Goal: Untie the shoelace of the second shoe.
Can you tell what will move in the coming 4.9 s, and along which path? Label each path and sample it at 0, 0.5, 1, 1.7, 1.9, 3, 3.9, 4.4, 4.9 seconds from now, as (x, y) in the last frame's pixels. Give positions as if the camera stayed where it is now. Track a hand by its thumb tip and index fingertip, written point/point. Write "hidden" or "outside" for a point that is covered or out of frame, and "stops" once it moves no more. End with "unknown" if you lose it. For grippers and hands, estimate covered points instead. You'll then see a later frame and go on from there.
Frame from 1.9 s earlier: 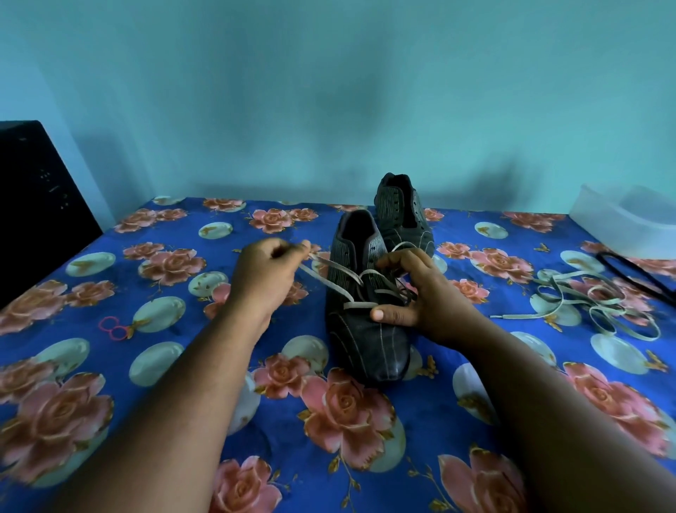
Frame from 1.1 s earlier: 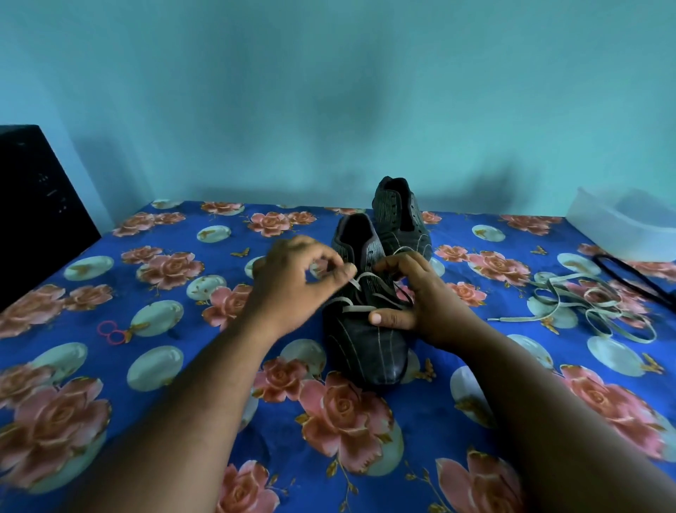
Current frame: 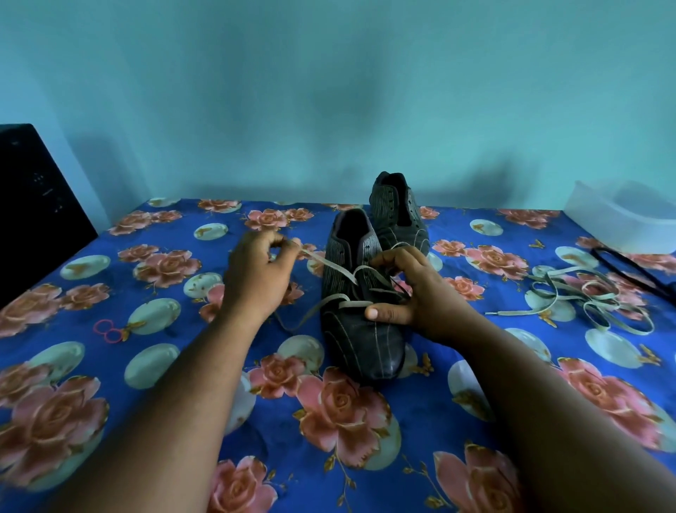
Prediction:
off-white shoelace: (340, 271) (347, 280) (346, 301) (343, 301) (359, 293) (339, 290) (338, 303) (361, 285) (398, 268)
left hand: (301, 237)/(292, 250) (326, 259)/(332, 273) (311, 261)/(305, 256) (357, 327)/(337, 238) (361, 328)/(337, 239) stops
right hand: (368, 313)/(372, 265) (367, 312)/(373, 264) (365, 297)/(369, 266) (354, 296)/(356, 300) (376, 275)/(378, 286) (344, 304)/(344, 298) (349, 293)/(349, 290) (351, 290)/(351, 266) (445, 220)/(443, 230)

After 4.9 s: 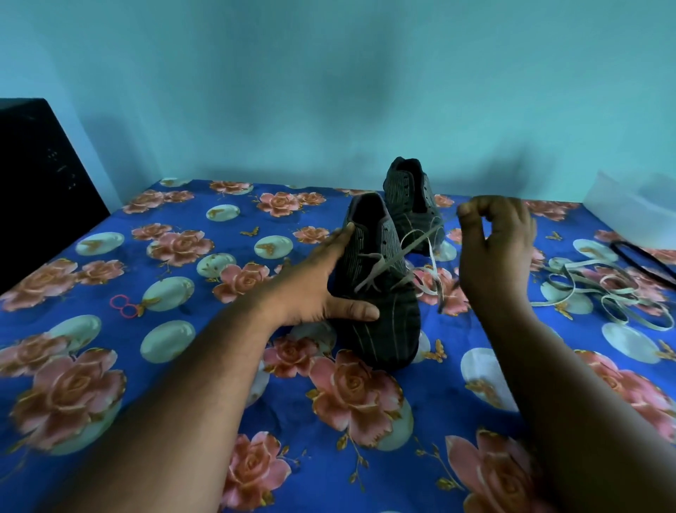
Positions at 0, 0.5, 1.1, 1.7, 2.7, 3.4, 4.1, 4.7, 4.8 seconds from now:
off-white shoelace: (414, 254) (378, 255) (424, 269) (433, 273) (414, 276) (424, 290) (421, 284) (450, 290) (438, 287)
left hand: (380, 315)/(356, 225) (377, 316)/(355, 225) (380, 315)/(358, 223) (382, 313)/(384, 235) stops
right hand: (465, 206)/(462, 216) (361, 286)/(361, 279) (450, 218)/(449, 218) (459, 202)/(460, 219) (401, 266)/(407, 266) (394, 279)/(401, 276) (394, 278)/(401, 274) (473, 215)/(477, 227) (433, 242)/(434, 244)

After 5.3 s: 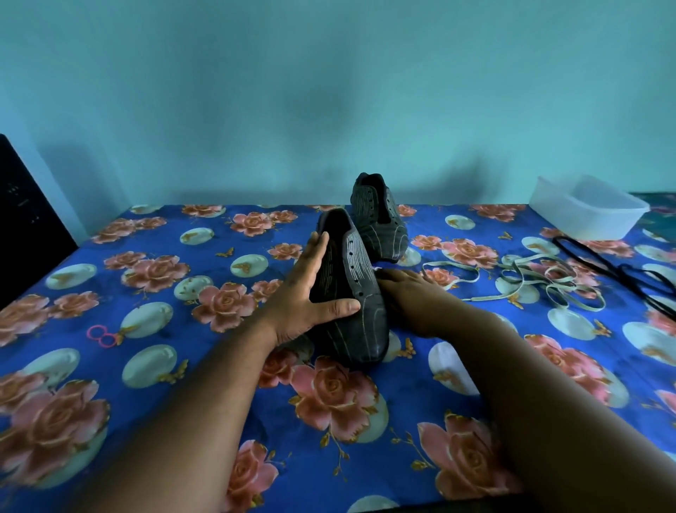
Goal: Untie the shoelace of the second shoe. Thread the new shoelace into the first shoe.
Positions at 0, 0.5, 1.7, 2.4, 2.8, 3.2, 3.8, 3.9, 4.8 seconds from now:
off-white shoelace: (452, 269) (510, 265) (537, 301) stops
black shoelace: (618, 277) (618, 277) (618, 277) (614, 290) (560, 283) (545, 307) (522, 320) stops
left hand: (359, 305)/(326, 233) (364, 304)/(326, 233) (415, 336)/(389, 280) (491, 407)/(481, 376) (494, 409)/(483, 378) (482, 378)/(485, 387) (414, 379)/(400, 400) (396, 381)/(382, 396) (373, 394)/(369, 398)
right hand: (378, 305)/(367, 276) (466, 290)/(459, 267) (438, 336)/(440, 306) (671, 380)/outside (571, 386)/(553, 358) (498, 342)/(508, 325) (418, 378)/(414, 378) (433, 367)/(435, 376) (395, 398)/(392, 405)

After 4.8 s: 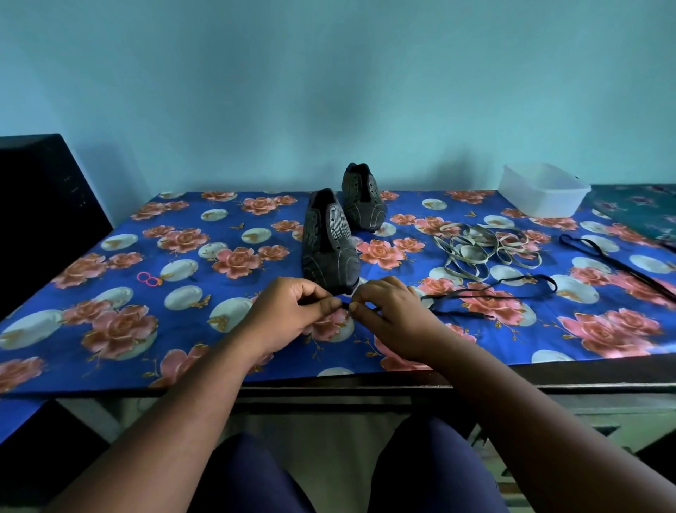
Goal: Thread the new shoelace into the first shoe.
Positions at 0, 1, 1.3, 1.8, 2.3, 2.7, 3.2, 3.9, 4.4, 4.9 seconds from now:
black shoelace: (486, 290) (482, 292) (479, 293) (476, 294) (468, 296) (459, 297) (445, 299) (432, 298) (330, 303) (345, 307)
left hand: (339, 303)/(337, 308) (308, 308)/(312, 311) (317, 298)/(319, 291) (338, 314)/(334, 320) (279, 312)/(272, 312) (351, 317)/(343, 317) (347, 315)/(338, 318) (340, 307)/(338, 296) (264, 301)/(259, 302) (340, 310)/(331, 310)
right hand: (353, 305)/(354, 316) (371, 308)/(369, 313) (361, 306)/(360, 307) (346, 309)/(348, 314) (384, 301)/(384, 303) (353, 306)/(352, 306) (347, 310)/(346, 311) (350, 306)/(350, 307) (391, 300)/(389, 304) (357, 303)/(357, 306)

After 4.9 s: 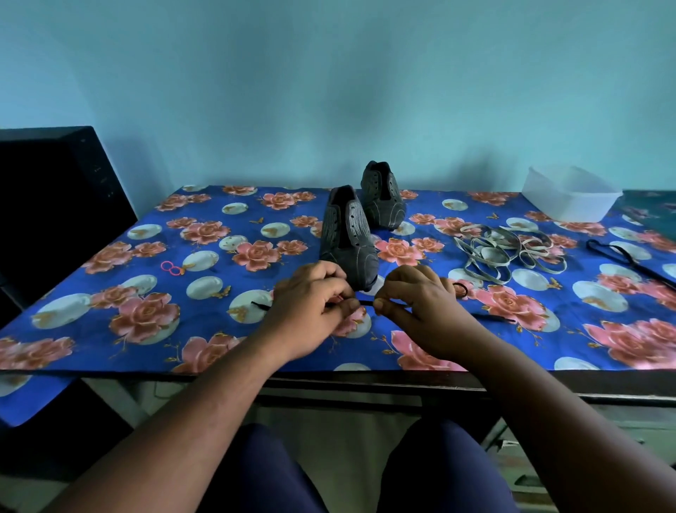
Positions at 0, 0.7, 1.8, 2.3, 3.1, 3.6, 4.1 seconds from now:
black shoelace: (367, 303) (363, 303) (366, 296) (314, 304) (298, 302) (298, 305) (303, 307)
left hand: (358, 307)/(349, 306) (362, 309)/(358, 298) (337, 292)/(331, 294) (327, 269)/(334, 265) (345, 233)/(339, 240) (352, 245)/(355, 247) (357, 240)/(358, 248)
right hand: (377, 300)/(376, 303) (370, 301)/(368, 302) (390, 296)/(390, 304) (380, 262)/(367, 289) (368, 212)/(369, 222) (369, 245)/(372, 249) (365, 242)/(369, 252)

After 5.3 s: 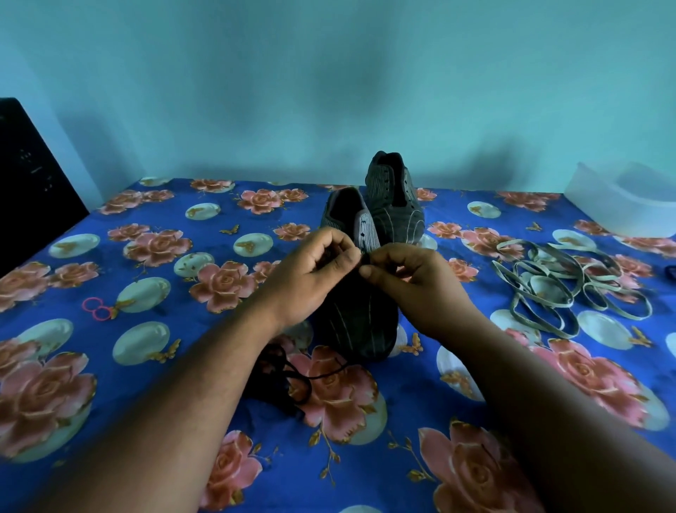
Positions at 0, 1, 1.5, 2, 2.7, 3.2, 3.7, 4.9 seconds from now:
black shoelace: (283, 374) (284, 372) (281, 374) (275, 370) (268, 365) (279, 362) (289, 375) (291, 372)
black shoe with white stitching: (357, 279) (357, 276) (353, 278) (350, 275) (349, 259) (348, 277) stops
left hand: (358, 252)/(355, 256) (361, 276)/(353, 256) (304, 305)/(301, 295) (229, 344)/(190, 357) (228, 286)/(239, 290) (315, 279)/(321, 272) (320, 282)/(312, 280) (342, 297)/(327, 292)
right hand: (362, 272)/(368, 275) (376, 270)/(378, 272) (400, 255)/(401, 252) (355, 306)/(345, 284) (330, 351)/(328, 335) (362, 262)/(351, 259) (344, 282)/(342, 281) (332, 281)/(336, 289)

